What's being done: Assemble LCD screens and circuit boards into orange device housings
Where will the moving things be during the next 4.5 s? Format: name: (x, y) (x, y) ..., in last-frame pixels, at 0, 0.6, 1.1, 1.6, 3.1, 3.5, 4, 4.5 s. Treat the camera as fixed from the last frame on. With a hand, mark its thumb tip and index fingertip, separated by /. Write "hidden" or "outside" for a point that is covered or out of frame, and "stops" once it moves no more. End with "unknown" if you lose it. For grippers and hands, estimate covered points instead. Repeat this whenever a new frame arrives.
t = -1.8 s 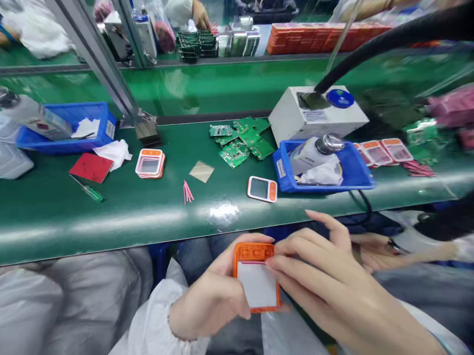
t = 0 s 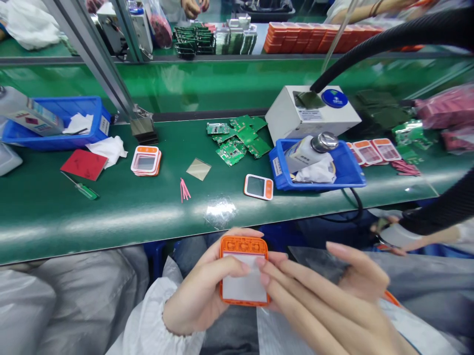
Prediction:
orange device housing: (244, 270) (232, 255) (187, 221) (177, 218) (195, 238) (208, 254) (219, 257) (225, 257)
green circuit board: (232, 151) (232, 151) (232, 151) (225, 151) (210, 232) (218, 251) (223, 257) (227, 257)
left hand: (249, 268)/(260, 237) (237, 240)/(243, 223) (185, 208)/(193, 199) (169, 211)/(183, 198) (195, 234)/(205, 206) (200, 242)/(219, 218) (208, 276)/(232, 220) (214, 272)/(228, 233)
right hand: (290, 296)/(262, 294) (251, 253)/(245, 256) (224, 161)/(225, 149) (222, 158)/(231, 139) (208, 253)/(225, 202) (212, 276)/(215, 211) (212, 285)/(207, 221) (227, 282)/(217, 249)

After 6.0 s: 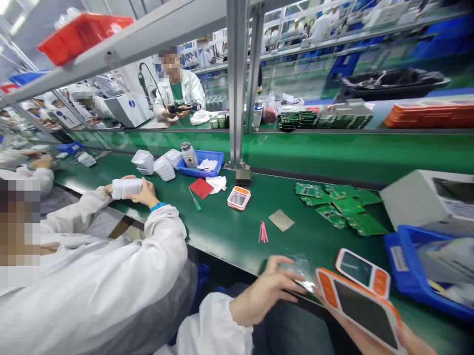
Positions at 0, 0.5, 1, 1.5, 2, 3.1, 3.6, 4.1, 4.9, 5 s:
orange device housing: (359, 311) (366, 309) (345, 304) (335, 294) (336, 294) (309, 134) (290, 133) (272, 140) stops
green circuit board: hidden hidden hidden hidden hidden (309, 133) (290, 132) (272, 139) stops
square LCD panel: (281, 220) (281, 220) (281, 220) (281, 220) (281, 220) (281, 220) (281, 220) (281, 220) (284, 231) (292, 263)
left hand: (291, 285)/(290, 263) outside/(332, 281) outside/(341, 289) (315, 334)/outside (301, 329)/(342, 350) (250, 234)/(247, 205) unknown
right hand: (383, 316)/(349, 292) (398, 334)/(327, 296) (388, 323)/(321, 289) (376, 313)/(301, 281) (377, 309)/(305, 282) (308, 138)/(312, 140) (289, 134)/(291, 133) (281, 160)/(285, 157) (282, 241)/(301, 218) (292, 277)/(320, 239)

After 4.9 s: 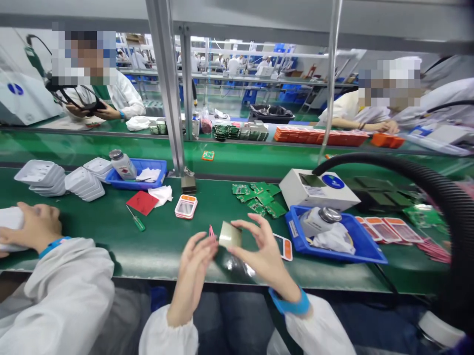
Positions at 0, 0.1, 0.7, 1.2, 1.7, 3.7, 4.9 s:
square LCD panel: (230, 236) (240, 266) (265, 311) (267, 311) (270, 309) (235, 287) (209, 265)
left hand: (206, 245)/(205, 233) (222, 260)/(237, 249) (262, 319)/(280, 303) (269, 330)/(267, 289) (274, 333)/(269, 292) (216, 282)/(249, 269) (199, 262)/(214, 250)
right hand: (230, 246)/(241, 221) (242, 282)/(256, 239) (326, 299)/(322, 296) (295, 288)/(298, 323) (292, 281)/(307, 315) (317, 285)/(352, 293) (250, 267)/(249, 261)

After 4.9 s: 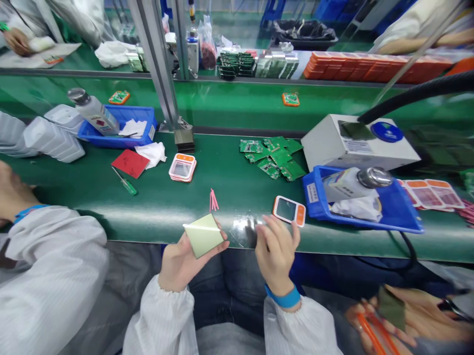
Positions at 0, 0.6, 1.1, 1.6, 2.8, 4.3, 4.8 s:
square LCD panel: (204, 235) (260, 243) (298, 269) (286, 266) (307, 264) (405, 304) (413, 312)
orange device housing: (182, 167) (182, 167) (182, 167) (182, 167) (177, 159) (356, 309) (367, 301)
left hand: (190, 237)/(209, 220) (282, 258)/(264, 218) (279, 275)/(296, 243) (276, 266)/(311, 280) (186, 158)/(174, 157) (365, 280)/(382, 302) (382, 276)/(399, 291)
right hand: (251, 232)/(250, 226) (265, 278)/(308, 246) (293, 304)/(302, 221) (297, 254)/(263, 239) (328, 253)/(291, 242) (414, 303)/(406, 287) (443, 314)/(412, 297)

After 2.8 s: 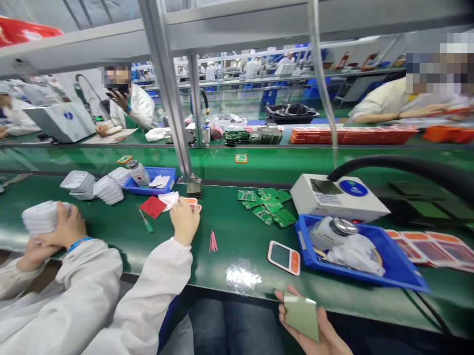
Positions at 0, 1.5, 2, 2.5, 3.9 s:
square LCD panel: (301, 316) outside outside outside (294, 312)
orange device housing: (190, 204) outside outside outside (290, 309)
left hand: (196, 204)/(188, 203) outside outside outside (272, 280)/(289, 280)
right hand: (318, 302)/(286, 290) outside outside outside (279, 305)/(302, 292)

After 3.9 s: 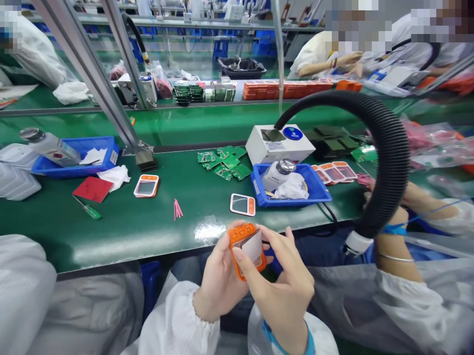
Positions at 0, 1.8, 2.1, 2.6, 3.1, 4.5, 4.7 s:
square LCD panel: (250, 249) (239, 268) (182, 247) (163, 257) (141, 257) (191, 277) (193, 277)
orange device housing: (247, 249) (239, 260) (182, 243) (163, 252) (141, 253) (191, 271) (193, 271)
pink connector strip: hidden hidden hidden (179, 211) (178, 211) (194, 262) (193, 259)
left hand: (231, 230)/(245, 225) (232, 232)/(255, 237) (169, 228)/(183, 219) (162, 260)/(167, 219) (130, 256)/(142, 224) (183, 293)/(199, 242) (183, 297)/(202, 242)
right hand: (238, 248)/(256, 231) (230, 272)/(221, 251) (249, 218)/(247, 213) (185, 209)/(184, 215) (182, 214)/(183, 217) (222, 252)/(209, 266) (220, 252)/(207, 264)

